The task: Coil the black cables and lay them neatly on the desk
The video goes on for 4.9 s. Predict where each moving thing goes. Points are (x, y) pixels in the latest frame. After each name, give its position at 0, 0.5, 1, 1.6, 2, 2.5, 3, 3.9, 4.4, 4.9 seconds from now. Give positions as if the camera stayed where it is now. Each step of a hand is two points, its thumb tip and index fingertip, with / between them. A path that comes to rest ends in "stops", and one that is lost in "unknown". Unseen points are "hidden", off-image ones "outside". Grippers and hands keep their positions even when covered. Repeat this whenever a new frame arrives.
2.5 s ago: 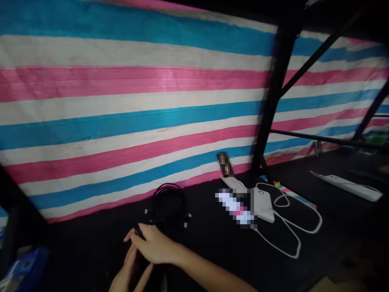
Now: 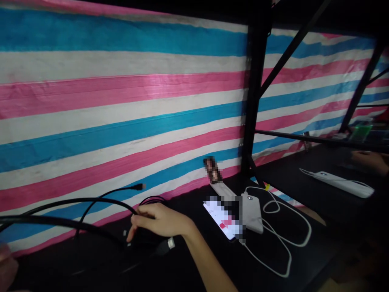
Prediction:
thick black cable: (85, 215) (142, 172) (120, 193) (135, 205) (153, 200) (138, 206) (100, 196) (135, 182) (129, 189) (106, 214)
right hand: (131, 222)/(134, 233) (201, 160)/(195, 165) (163, 177)/(150, 181) (145, 206)/(136, 199) (158, 208)/(152, 197) (161, 186)/(158, 179) (152, 190)/(145, 198) (195, 164)/(188, 165) (201, 171)/(198, 169) (135, 213)/(124, 208)

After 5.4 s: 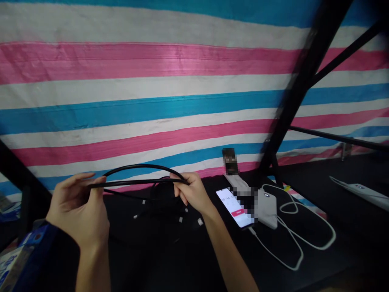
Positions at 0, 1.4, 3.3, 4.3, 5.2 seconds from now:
thick black cable: (140, 182) (152, 167) (167, 208) (174, 215) (139, 198)
left hand: (106, 175)/(93, 170) (129, 168)/(129, 182) (178, 200)/(180, 178) (181, 219)/(185, 189) (120, 186)/(116, 195)
right hand: (170, 177)/(176, 195) (183, 171)/(189, 154) (155, 210)/(149, 206) (156, 220)/(153, 221) (199, 161)/(192, 150)

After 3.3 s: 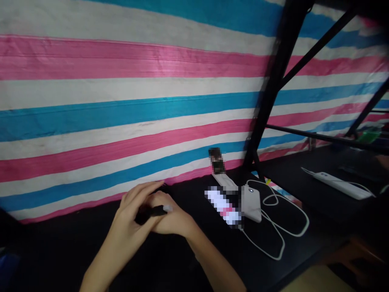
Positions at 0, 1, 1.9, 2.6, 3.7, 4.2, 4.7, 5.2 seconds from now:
thick black cable: (149, 217) (156, 225) (114, 211) (139, 189) (155, 207) stops
left hand: (161, 207)/(162, 183) (164, 229)/(166, 196) (92, 199)/(87, 210) (119, 176)/(112, 194) (141, 203)/(136, 195) (136, 192)/(127, 190) (145, 190)/(139, 188) (154, 193)/(150, 190)
right hand: (137, 221)/(130, 218) (138, 232)/(135, 233) (182, 164)/(175, 153) (163, 167)/(174, 182) (170, 197)/(170, 195) (207, 162)/(212, 159) (204, 163)/(209, 158) (176, 195)/(173, 191)

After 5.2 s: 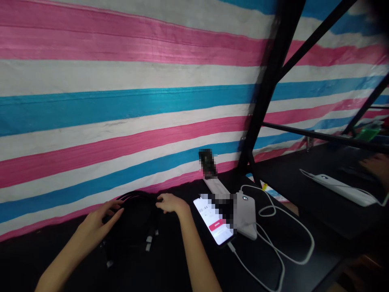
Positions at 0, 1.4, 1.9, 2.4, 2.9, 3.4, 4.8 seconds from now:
thick black cable: (131, 225) (126, 224) (126, 224) (126, 224) (126, 224) (115, 233) outside
thick black cable: (134, 221) (134, 221) (134, 221) (134, 221) (134, 221) (120, 229) (32, 287)
thin black coiled cable: hidden hidden hidden hidden hidden (119, 235) outside
left hand: (124, 210)/(123, 204) (109, 260)/(113, 250) (107, 261)/(110, 252) (107, 260)/(111, 254) (108, 261)/(112, 255) (106, 267)/(114, 262) (78, 261)/(73, 258)
right hand: (157, 207)/(155, 201) (199, 170)/(213, 167) (180, 174)/(178, 168) unknown

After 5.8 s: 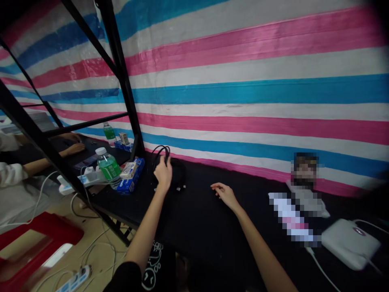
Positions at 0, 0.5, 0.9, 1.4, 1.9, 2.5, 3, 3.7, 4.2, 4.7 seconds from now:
thick black cable: (167, 170) (166, 180) (168, 178) (163, 177) (164, 180) (166, 184) (180, 194) (199, 204) (255, 238) (264, 235)
thick black cable: (167, 170) (166, 180) (169, 177) (163, 176) (164, 178) (165, 181) (170, 182) (167, 178) hidden hidden
left hand: (170, 159)/(166, 158) (182, 164)/(178, 162) (164, 167)/(161, 163) (161, 161)/(153, 161) unknown
right hand: (216, 188)/(211, 187) (215, 190)/(210, 189) (214, 190)/(210, 190) (215, 189)/(210, 189) (215, 188)/(210, 188) (216, 191)/(211, 190) (192, 200)/(192, 192) (225, 188)/(221, 184) (293, 219)/(284, 213) (292, 228)/(286, 222)

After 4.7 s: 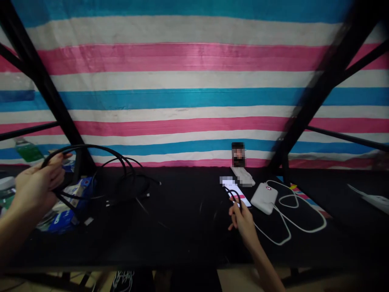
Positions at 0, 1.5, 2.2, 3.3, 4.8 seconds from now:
thick black cable: (219, 215) (160, 217) (138, 223) (184, 199) (184, 203)
thick black cable: hidden (151, 135) (144, 147) (93, 126) (128, 166)
right hand: (232, 201)/(230, 198) (145, 177)/(141, 176) (150, 192)/(137, 194) (184, 180)/(180, 179) (147, 185)/(154, 162)

